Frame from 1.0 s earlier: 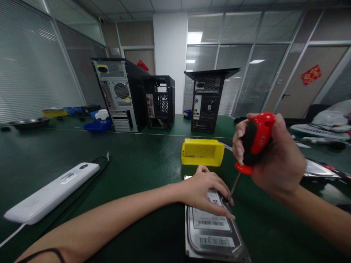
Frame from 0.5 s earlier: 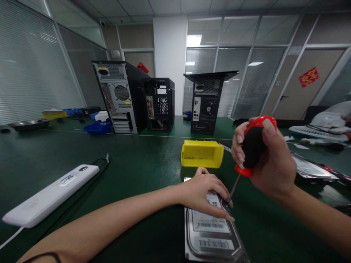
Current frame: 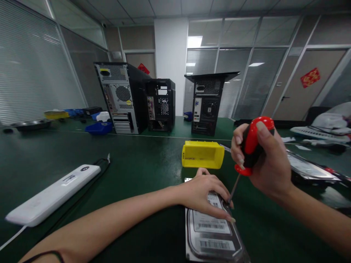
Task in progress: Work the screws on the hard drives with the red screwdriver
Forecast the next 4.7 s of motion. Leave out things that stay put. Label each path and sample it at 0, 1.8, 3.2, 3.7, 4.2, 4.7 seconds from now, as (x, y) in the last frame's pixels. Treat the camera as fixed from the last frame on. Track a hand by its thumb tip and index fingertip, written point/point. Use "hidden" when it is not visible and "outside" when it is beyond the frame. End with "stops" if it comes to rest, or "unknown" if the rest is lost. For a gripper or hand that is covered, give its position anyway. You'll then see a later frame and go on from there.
red and black screwdriver: (252, 150) hidden (258, 154) (257, 153) (254, 152) (249, 150)

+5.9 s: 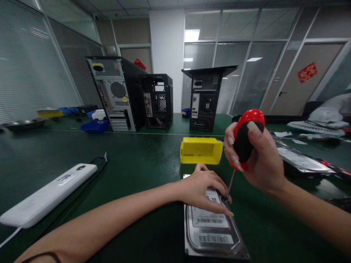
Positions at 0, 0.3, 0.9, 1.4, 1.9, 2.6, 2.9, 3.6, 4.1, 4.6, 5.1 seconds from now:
right hand: (249, 123)/(244, 128) (269, 120)/(230, 121) (262, 123)/(236, 122) (272, 123)/(245, 123) (266, 126)/(243, 122) (269, 124)/(244, 122) (269, 124)/(244, 122) (272, 123)/(241, 122) (270, 125)/(239, 121) (276, 121)/(244, 119) (276, 120)/(242, 118)

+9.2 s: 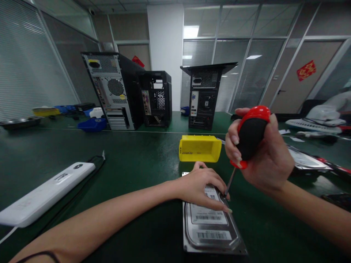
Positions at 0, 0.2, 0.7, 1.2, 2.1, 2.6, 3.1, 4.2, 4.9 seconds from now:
right hand: (275, 118)/(242, 113) (274, 118)/(241, 113) (278, 117)/(243, 114) (277, 116)/(241, 112) (274, 118)/(241, 116) (266, 120)/(241, 119) (254, 125)/(246, 121) (255, 121)/(248, 118) (275, 110)/(240, 115)

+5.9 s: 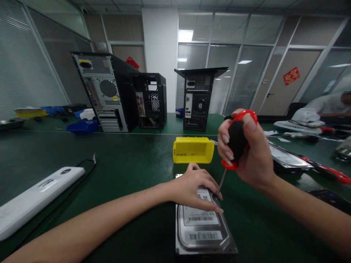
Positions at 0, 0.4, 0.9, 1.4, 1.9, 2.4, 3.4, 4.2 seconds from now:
red and black screwdriver: (236, 144) (230, 142) (231, 142) (234, 143) (228, 142) (231, 144) (223, 145) (229, 144)
right hand: (248, 116)/(235, 118) (243, 114)/(225, 117) (251, 111)/(223, 114) (232, 120)/(232, 127) (242, 116)/(221, 121) (249, 118)/(222, 116) (225, 131)/(216, 122) (221, 128)/(222, 129)

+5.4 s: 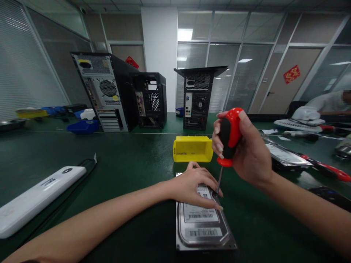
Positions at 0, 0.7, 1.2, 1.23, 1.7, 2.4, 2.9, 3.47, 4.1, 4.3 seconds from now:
right hand: (241, 113)/(221, 118) (241, 112)/(219, 115) (245, 111)/(220, 112) (245, 110)/(219, 112) (222, 123)/(223, 121) (224, 125)/(223, 118) (221, 125)/(220, 123) (231, 115)/(218, 118) (238, 112)/(216, 115) (230, 116)/(219, 118)

